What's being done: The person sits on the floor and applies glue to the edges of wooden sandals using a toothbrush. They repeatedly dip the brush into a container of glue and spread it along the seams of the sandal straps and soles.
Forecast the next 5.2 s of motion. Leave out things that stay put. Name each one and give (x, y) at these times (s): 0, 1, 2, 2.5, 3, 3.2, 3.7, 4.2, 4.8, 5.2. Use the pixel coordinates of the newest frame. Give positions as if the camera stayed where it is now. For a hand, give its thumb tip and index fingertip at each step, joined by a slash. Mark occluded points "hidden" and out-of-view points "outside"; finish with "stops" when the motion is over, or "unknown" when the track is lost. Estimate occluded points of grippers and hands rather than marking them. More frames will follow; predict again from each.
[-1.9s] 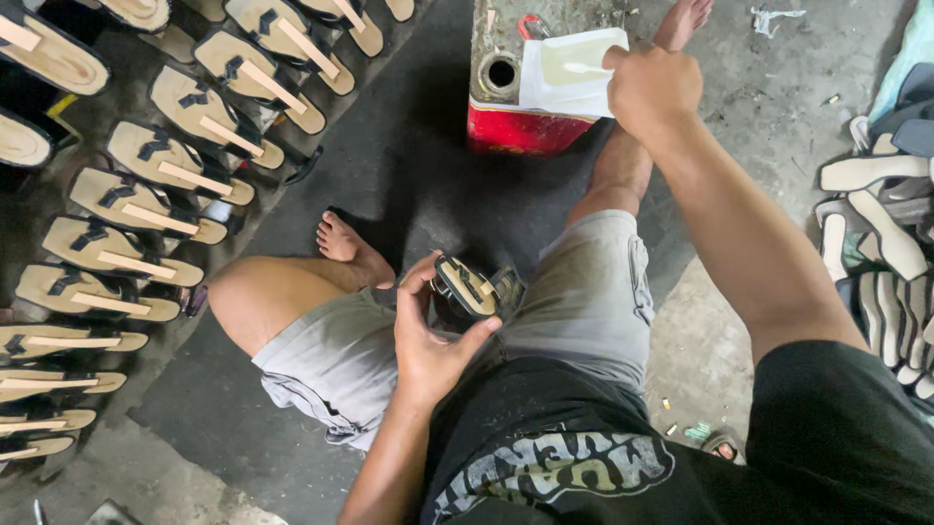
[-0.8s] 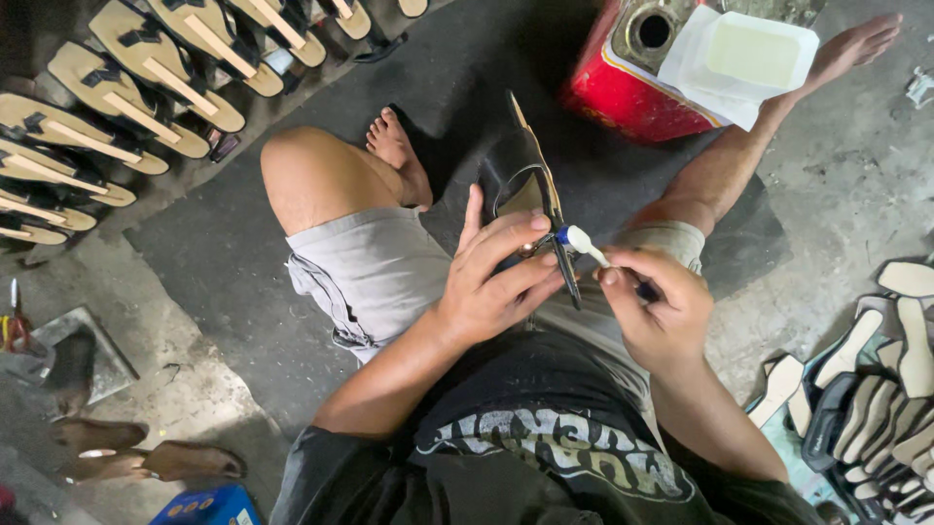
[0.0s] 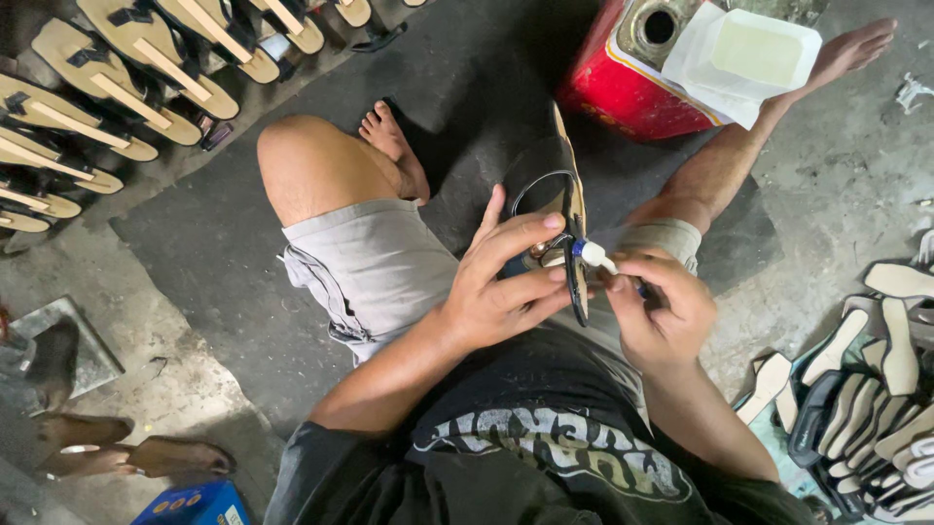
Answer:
white and blue toothbrush: (609, 264) (629, 258) (758, 237) (790, 64) (750, 128) (671, 206) (637, 235) (627, 272) (619, 290) (617, 246)
black-strapped sandal with tan sole: (566, 211) (589, 278) (572, 255) (549, 311) (532, 243) (571, 256) (595, 281) (584, 271) (573, 251) (580, 288)
left hand: (571, 293)/(552, 274) (592, 344)/(575, 237) (550, 239)/(564, 169) (527, 324)/(545, 235) (531, 288)/(506, 180) (560, 337)/(555, 212) (579, 364)/(592, 236) (574, 350)/(570, 204) (562, 331)/(543, 191) (547, 341)/(552, 205)
right hand: (615, 280)/(619, 268) (641, 268)/(650, 258) (744, 250)/(744, 231) (806, 89)/(807, 71) (769, 141)/(767, 125) (687, 224)/(687, 204) (650, 242)/(655, 230) (637, 267)/(640, 258) (635, 280)/(641, 271) (638, 249)/(643, 236)

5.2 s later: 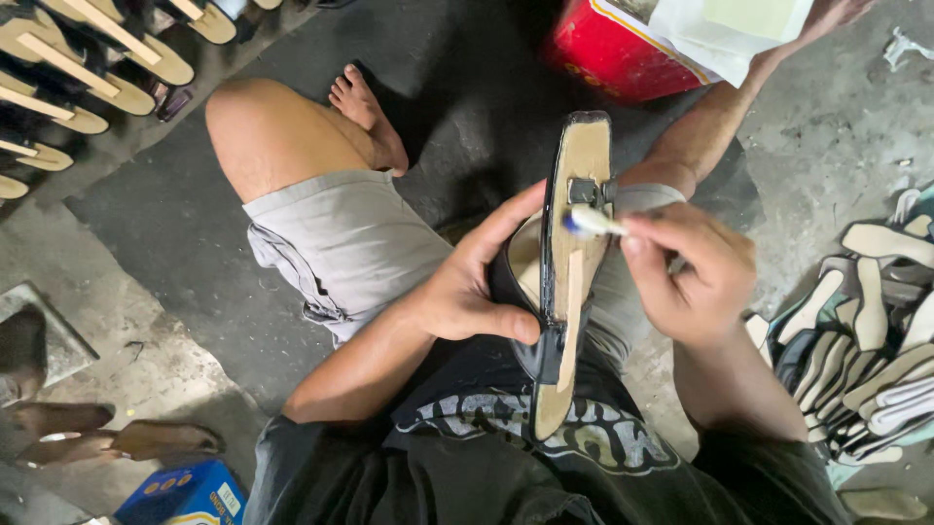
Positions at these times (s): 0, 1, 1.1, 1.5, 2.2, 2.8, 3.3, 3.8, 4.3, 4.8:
white and blue toothbrush: (607, 226) (765, 36) (784, 21) (638, 213) (598, 269) (605, 281) (607, 274) (641, 338) (730, 222) (759, 38)
black-strapped sandal with tan sole: (569, 274) (529, 230) (521, 222) (524, 210) (545, 230) (513, 200) (513, 201) (527, 208) (587, 193) (533, 199)
left hand: (534, 332)/(538, 183) (514, 242)/(497, 159) (507, 230)/(489, 149) (519, 241)/(484, 133) (544, 273)/(506, 152) (531, 245)/(456, 134) (526, 238)/(459, 128) (499, 211)/(467, 138) (574, 233)/(576, 158) (550, 228)/(518, 147)
right hand: (630, 229)/(635, 215) (774, 50)/(771, 35) (803, 46)/(801, 29) (653, 221)/(651, 203) (619, 271)/(621, 257) (627, 284)/(628, 269) (625, 273)/(629, 262) (584, 306)/(622, 283) (665, 235)/(686, 219) (778, 53)/(771, 33)

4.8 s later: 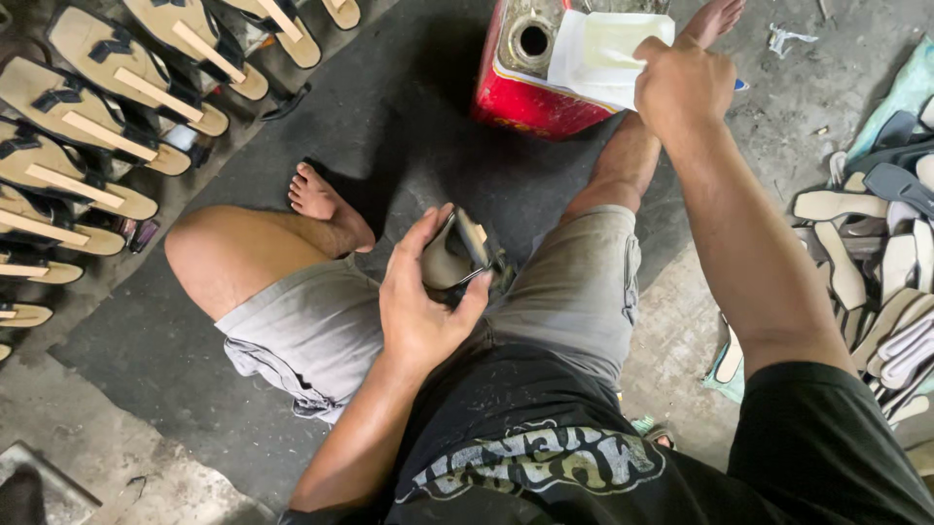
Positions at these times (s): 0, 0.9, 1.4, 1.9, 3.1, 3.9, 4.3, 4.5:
white and blue toothbrush: (636, 61) (527, 276) (535, 307) (549, 240) (550, 261) (536, 309) (515, 300) (514, 245)
black-strapped sandal with tan sole: (460, 255) (479, 238) (478, 244) (496, 263) (473, 340) (480, 304) (466, 278) (488, 299)
left hand: (484, 275)/(432, 216) (483, 280)/(470, 280) (485, 275)/(463, 260) (492, 307)/(468, 236) (464, 314)/(478, 232) (459, 280)/(447, 201) (426, 247)/(423, 197) (443, 252)/(448, 211)
right hand: (656, 70)/(645, 54) (543, 284)/(540, 268) (543, 304)/(546, 294) (559, 255)/(561, 237) (565, 248)/(564, 249) (557, 291)/(549, 284) (543, 282)/(530, 270) (544, 250)/(532, 238)

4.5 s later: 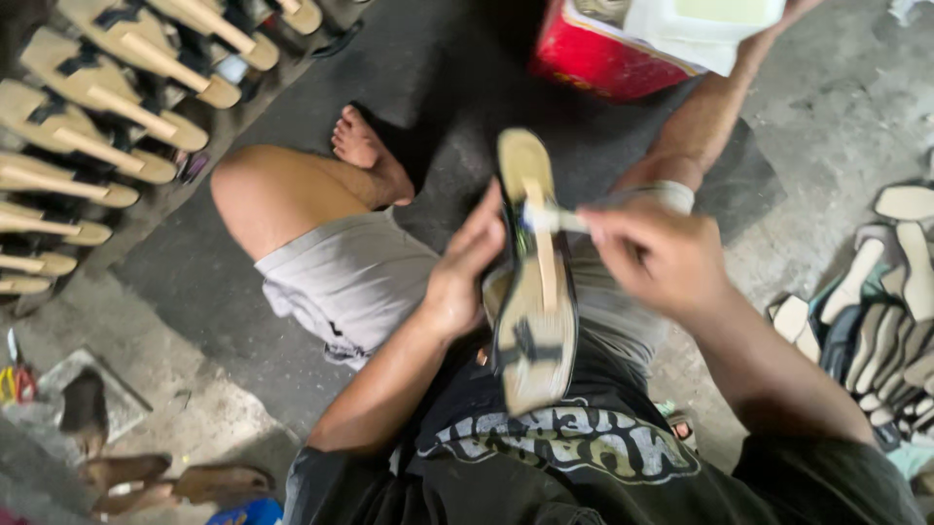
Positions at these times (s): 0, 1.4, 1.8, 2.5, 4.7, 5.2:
white and blue toothbrush: (569, 222) (592, 252) (600, 288) (594, 315) hidden hidden
black-strapped sandal with tan sole: (531, 274) (533, 250) (527, 241) (512, 228) hidden hidden
left hand: (491, 220)/(500, 177) (527, 250)/(486, 163) (519, 249)/(474, 165) (511, 241)/(460, 163) (468, 75)/(436, 58) (462, 68)/(436, 59)
right hand: (601, 231)/(590, 216) (614, 255)/(609, 240) (616, 278)/(613, 270) (604, 308)/(607, 299) unknown

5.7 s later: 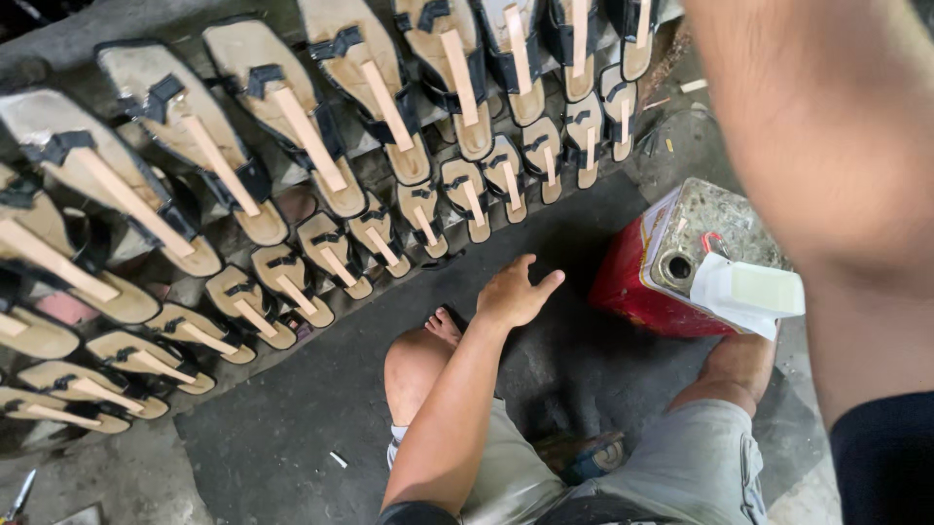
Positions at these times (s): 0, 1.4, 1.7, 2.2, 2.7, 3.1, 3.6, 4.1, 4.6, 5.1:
white and blue toothbrush: hidden (732, 274) (727, 265) (668, 374) (651, 389) (654, 397) (660, 402) (690, 353) (717, 259) (679, 367)
black-strapped sandal with tan sole: hidden (580, 396) (594, 392) (592, 357) (600, 354) (599, 354) (613, 361) (618, 377) (600, 382) (616, 360)
left hand: (560, 275)/(526, 255) (591, 437)/(552, 364) (606, 432)/(564, 364) (609, 416)/(587, 387) (625, 424)/(612, 403) (626, 425)/(617, 403) (630, 436)/(619, 415) (629, 433)/(602, 384) (616, 423)/(581, 367) (628, 419)/(602, 385)
right hand: outside (742, 288)/(748, 279) (747, 274)/(744, 268) (687, 388)/(684, 371) (662, 405)/(666, 391) (667, 404)/(672, 395) (666, 415)/(675, 403) (700, 360)/(707, 354) (739, 273)/(736, 266) (696, 385)/(694, 368)

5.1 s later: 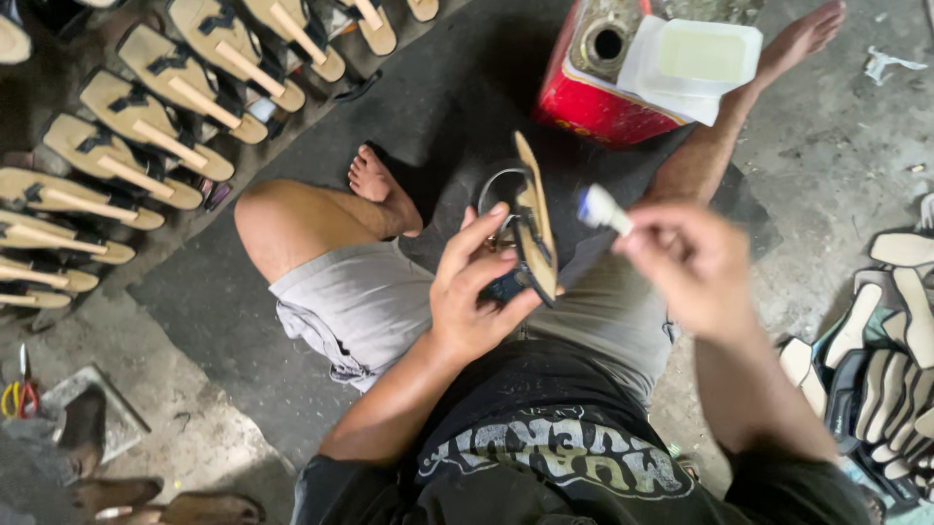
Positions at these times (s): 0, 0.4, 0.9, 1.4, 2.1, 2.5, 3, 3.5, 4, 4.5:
white and blue toothbrush: (617, 219) (579, 275) (581, 297) (593, 285) (603, 302) (608, 261) (593, 259) (589, 302) (593, 319) (565, 293)
black-strapped sandal with tan sole: (528, 222) (536, 231) (544, 268) (555, 279) (549, 285) (543, 319) (555, 311) (545, 303) (543, 295) (534, 318)
left hand: (546, 289)/(506, 257) (551, 306)/(527, 269) (556, 333)/(518, 254) (564, 346)/(532, 247) (545, 339)/(527, 227) (515, 367)/(539, 253) (543, 388)/(544, 250) (543, 377)/(530, 236) (534, 374)/(527, 234) (505, 367)/(514, 233)
right hand: (636, 238)/(635, 218) (589, 286)/(592, 270) (594, 290)/(598, 279) (602, 284)/(609, 273) (611, 289)/(620, 278) (620, 266)/(629, 252) (608, 260)/(617, 252) (598, 291)/(607, 283) (609, 302)/(615, 297) (589, 289)/(591, 277)

